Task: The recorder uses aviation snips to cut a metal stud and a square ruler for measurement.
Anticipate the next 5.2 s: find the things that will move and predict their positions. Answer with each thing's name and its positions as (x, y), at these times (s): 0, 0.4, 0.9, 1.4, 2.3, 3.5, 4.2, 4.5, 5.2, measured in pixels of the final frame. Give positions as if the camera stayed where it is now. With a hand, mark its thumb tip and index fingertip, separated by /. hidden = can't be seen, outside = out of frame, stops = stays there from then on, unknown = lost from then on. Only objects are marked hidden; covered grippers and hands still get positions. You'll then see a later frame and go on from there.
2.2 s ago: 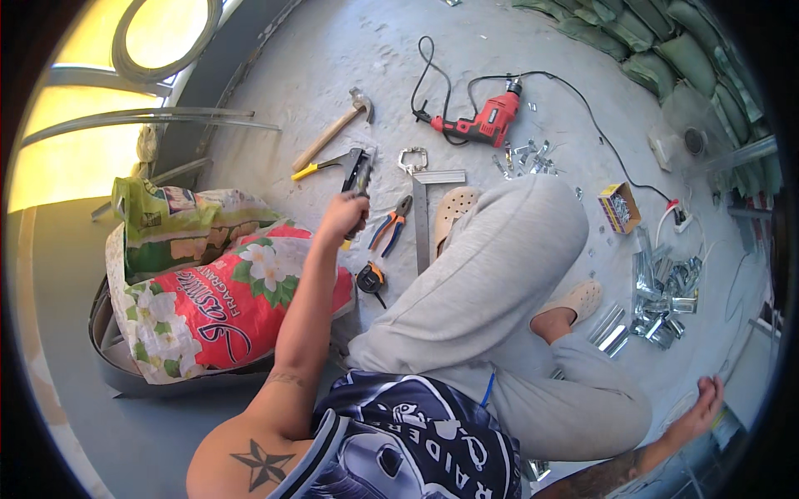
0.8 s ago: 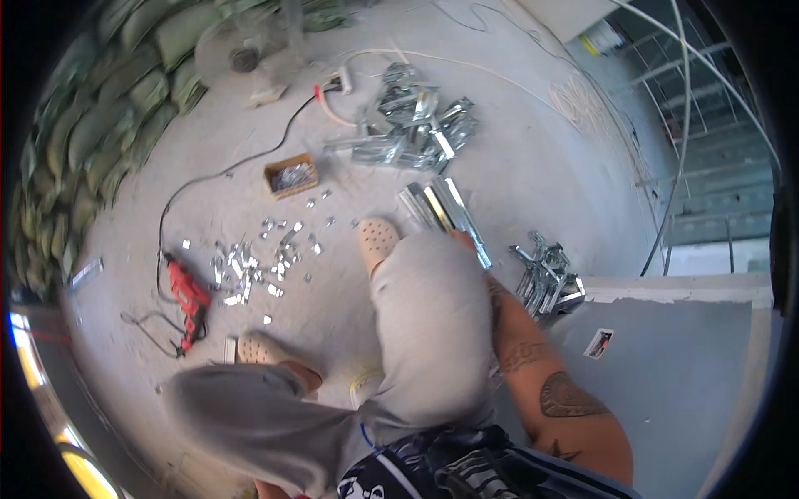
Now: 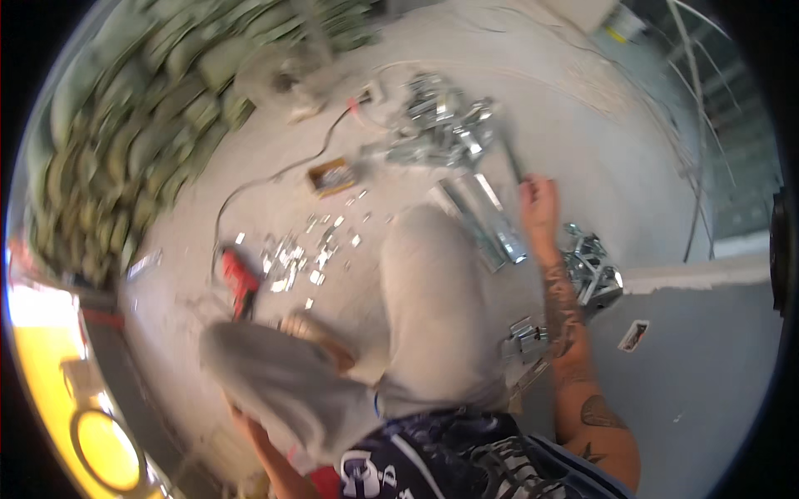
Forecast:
galvanized metal stud piece: (514, 165) (276, 301) (300, 310) (303, 320) (292, 298) (276, 316) (345, 326) (303, 306) (278, 296)
steel square ruler: (289, 342) (289, 342) (289, 342) (289, 342) (295, 348) (163, 410) (165, 408) (158, 385) (309, 341)
left hand: (236, 397)/(240, 395) (253, 385)/(255, 380) (320, 368)/(324, 366) (314, 367)/(314, 368) (322, 352)/(316, 359) (201, 424)/(198, 414) (193, 422)/(192, 416) (191, 413)/(197, 406) (338, 354)/(348, 352)
right hand: (525, 186)/(528, 178) (344, 292)/(306, 288) (330, 318)/(316, 310) (345, 329)/(316, 291) (321, 301)/(314, 281) (309, 313)/(298, 316) (389, 318)/(349, 288) (356, 303)/(335, 283) (339, 268)/(298, 244)

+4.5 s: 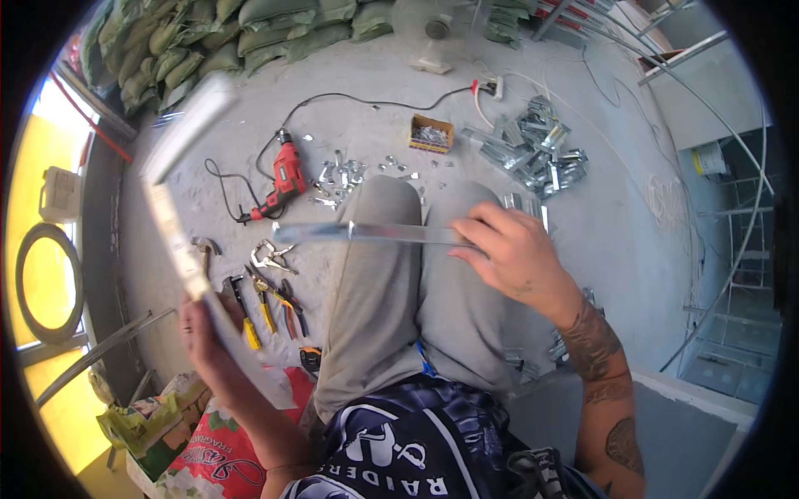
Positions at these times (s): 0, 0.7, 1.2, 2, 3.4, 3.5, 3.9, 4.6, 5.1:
galvanized metal stud piece: (406, 235) (378, 213) (373, 218) (377, 211) (534, 205) (546, 219) (408, 210) (359, 218) (353, 213)
steel square ruler: (178, 243) (434, 269) (435, 283) (463, 280) (562, 300) (565, 316) (456, 294) (383, 255) (396, 253)
left hand: (194, 294)/(203, 289) (431, 296)/(435, 299) (433, 302)/(428, 307) (427, 252)/(439, 286) (353, 283)/(353, 274) (361, 287)/(355, 277) (286, 254)/(280, 276) (356, 250)/(360, 271) (370, 229)/(378, 246)
right hand: (460, 257)/(456, 229) (455, 218)/(446, 176) (466, 226)/(436, 204) (463, 215)/(438, 196) (585, 272)/(590, 248) (589, 286)/(597, 262) (485, 246)/(479, 222) (408, 230)/(398, 211) (420, 227)/(406, 206)

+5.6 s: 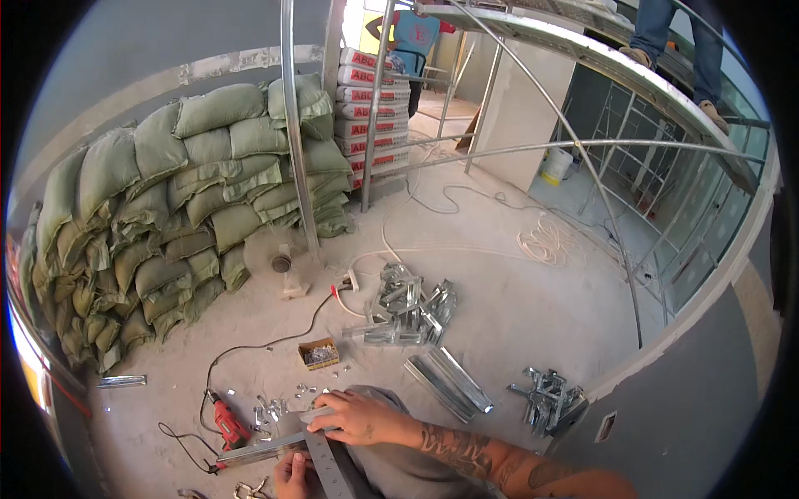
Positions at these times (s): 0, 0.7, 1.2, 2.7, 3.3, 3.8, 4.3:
steel square ruler: (325, 462) (326, 463) (327, 464) (326, 462) (325, 462) (327, 470) (341, 459)
left hand: (299, 453)/(313, 459) (299, 451)/(310, 455) (297, 451)/(312, 458) (290, 450)/(309, 460) (288, 448)/(308, 459) (290, 456)/(310, 466) (344, 472)/(351, 466)

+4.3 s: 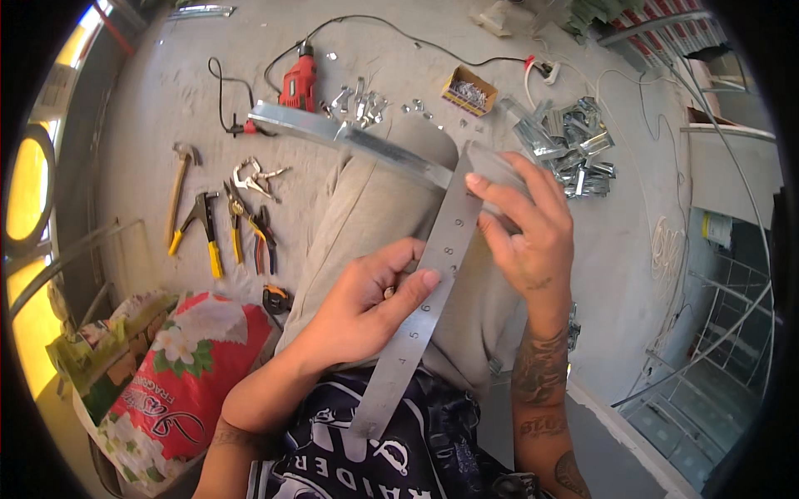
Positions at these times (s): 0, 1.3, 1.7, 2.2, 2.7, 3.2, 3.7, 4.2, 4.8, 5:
galvanized metal stud piece: (387, 152) (389, 172) (382, 168) (373, 159) (408, 158) (652, 331) (653, 352) (664, 355) (657, 362) (666, 331)
steel square ruler: (443, 249) (422, 274) (415, 241) (412, 215) (429, 234) (659, 371) (645, 390) (632, 354) (608, 358) (642, 383)
left hand: (435, 276)/(444, 269) (401, 256)/(421, 249) (366, 221)/(380, 236) (361, 214)/(376, 224) (351, 217)/(377, 226) (266, 309)/(285, 293) (333, 330)/(334, 318) (360, 352)/(361, 341) (407, 349)/(411, 337) (480, 369)/(482, 361)
right hand: (481, 219)/(474, 181) (469, 217)/(458, 191) (451, 211)/(443, 178) (441, 203)/(433, 170) (474, 210)/(472, 181) (645, 352)/(637, 323) (615, 366)/(606, 339) (622, 331)/(614, 308) (615, 350)/(607, 328) (626, 349)/(616, 329)

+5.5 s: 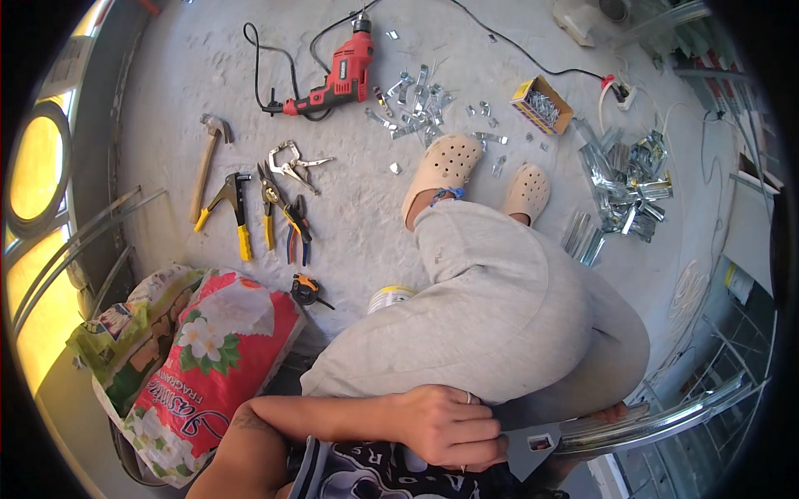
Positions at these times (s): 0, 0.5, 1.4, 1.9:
galvanized metal stud piece: (662, 422) (655, 444) (648, 415) (613, 403)
steel square ruler: (605, 464) (629, 461) (648, 415) (594, 394)
left hand: (501, 448)/(499, 438) (493, 438)/(490, 433) (384, 393)/(375, 381) (115, 109)/(153, 121)
right hand: (634, 409)/(628, 391) (616, 442)/(612, 424) (619, 405)/(629, 395) (586, 411)/(595, 384)

